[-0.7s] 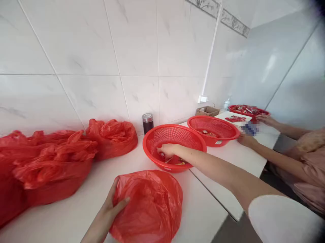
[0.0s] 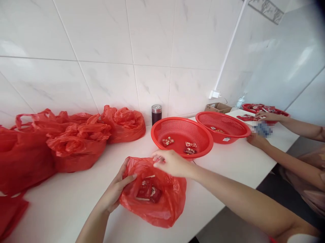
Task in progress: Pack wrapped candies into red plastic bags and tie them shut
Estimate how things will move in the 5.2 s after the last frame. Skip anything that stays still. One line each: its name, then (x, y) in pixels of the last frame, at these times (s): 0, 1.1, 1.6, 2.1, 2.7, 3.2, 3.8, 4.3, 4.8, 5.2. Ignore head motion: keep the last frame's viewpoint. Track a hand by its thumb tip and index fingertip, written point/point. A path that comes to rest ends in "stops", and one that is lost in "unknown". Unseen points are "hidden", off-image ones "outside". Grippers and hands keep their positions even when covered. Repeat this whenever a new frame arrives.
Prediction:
small red plastic bag: (153, 192) (153, 188) (153, 190) (151, 188) (151, 189) (151, 189) (151, 188) (140, 194) (133, 201) (137, 221)
yellow and red-patterned candy packets: (190, 148) (190, 151) (180, 137) (147, 182) stops
handful of small red-and-white candies: (167, 141) (167, 141) (167, 141) (167, 141) (167, 141) (167, 140) (166, 131) (139, 211) stops
left hand: (139, 174)/(127, 159) (138, 171)/(128, 158) (138, 172)/(127, 158) (135, 172)/(125, 158) (134, 170)/(123, 158) (135, 170)/(123, 158) (131, 171)/(122, 157) (113, 191)/(101, 167) unknown
right hand: (155, 166)/(150, 160) (183, 159)/(179, 150) (179, 141)/(177, 137) (155, 153)/(150, 146) (183, 161)/(183, 158) (166, 143)/(166, 136) (167, 136)/(166, 132) (169, 179)/(164, 176) (175, 176)/(171, 170) (172, 203)/(173, 204)

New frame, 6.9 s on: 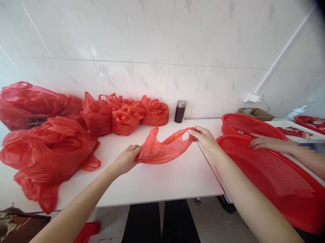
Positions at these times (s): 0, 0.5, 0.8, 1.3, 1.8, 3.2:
small red plastic bag: (161, 148) (159, 156) (155, 157) (163, 147) (154, 155) (149, 155)
left hand: (140, 159)/(145, 152) (147, 159)/(148, 148) (157, 139)/(154, 137) (146, 121)/(148, 107) (164, 122)/(155, 129) (126, 137)/(122, 146)
right hand: (188, 131)/(190, 134) (184, 136)/(184, 140) (178, 132)/(179, 137) (171, 117)/(171, 120) (159, 115)/(152, 113) (168, 149)/(171, 158)

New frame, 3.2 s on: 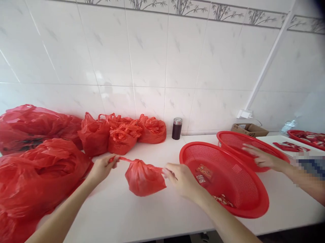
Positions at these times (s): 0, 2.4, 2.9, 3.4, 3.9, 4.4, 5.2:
small red plastic bag: (145, 178) (141, 192) (142, 188) (140, 188) (141, 185) (144, 179) (146, 175)
left hand: (122, 158)/(118, 168) (126, 197)/(124, 182) (123, 180)/(129, 176) (138, 174)/(143, 175) (137, 169)/(135, 180) (139, 168)/(136, 173) (140, 169)/(138, 167)
right hand: (165, 172)/(168, 182) (157, 172)/(151, 169) (161, 163)/(161, 162) (143, 183)/(147, 172) (157, 179)/(151, 178) (157, 174)/(151, 170) (157, 168)/(155, 168)

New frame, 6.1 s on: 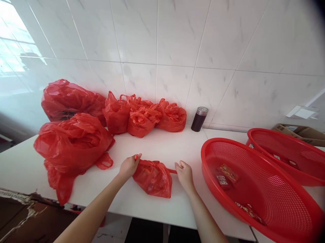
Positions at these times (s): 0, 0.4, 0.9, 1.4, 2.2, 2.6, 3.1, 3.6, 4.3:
small red plastic bag: (153, 178) (155, 181) (129, 152) (130, 149) stops
empty red plastic bag: hidden hidden hidden hidden hidden hidden hidden (167, 110) (178, 115)
large red bag stuffed with plastic bags: (74, 142) (74, 142) (74, 142) (68, 139) (61, 141) stops
left hand: (140, 153)/(138, 160) (159, 172)/(161, 164) (131, 141)/(137, 140) (98, 163)/(100, 156) (101, 146)/(100, 141) (125, 142)/(125, 139) (167, 134)/(171, 131) (173, 106)/(170, 103) (164, 102)/(165, 107)
right hand: (175, 163)/(183, 169) (179, 161)/(182, 167) (177, 162)/(178, 165) (174, 164)/(175, 165) (173, 164)/(174, 167) (173, 164)/(174, 167) (172, 164)/(173, 167) (172, 164)/(172, 166) (183, 151)/(186, 146)

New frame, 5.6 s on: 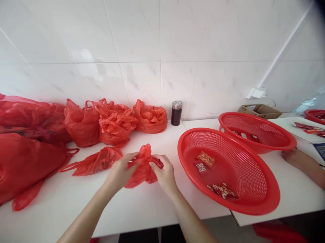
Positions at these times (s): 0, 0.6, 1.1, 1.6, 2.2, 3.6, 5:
empty red plastic bag: (142, 167) (100, 191) (107, 202) (128, 194) (126, 190) (122, 232) outside
left hand: (139, 169)/(139, 159) (78, 190)/(80, 190) (54, 190)/(56, 200) (109, 215)/(115, 212) (96, 198)/(97, 187) (83, 241)/(92, 223) unknown
right hand: (153, 163)/(152, 158) (130, 187)/(135, 173) (156, 168)/(156, 159) (153, 176)/(152, 175) (185, 187)/(158, 169) (177, 223)/(170, 215) outside/(20, 235)

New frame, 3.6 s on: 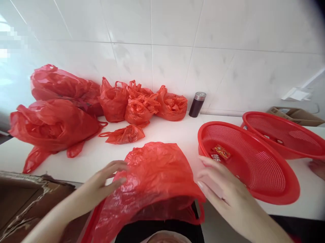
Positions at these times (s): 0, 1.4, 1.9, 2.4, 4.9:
empty red plastic bag: (155, 182) (89, 190) outside outside (93, 156)
large red bag stuffed with plastic bags: (53, 125) (53, 125) (56, 127) (63, 75) (44, 123)
right hand: (200, 185)/(194, 180) (94, 173)/(90, 165) (64, 146)/(70, 135) (81, 91)/(89, 97) (60, 135)/(62, 131)

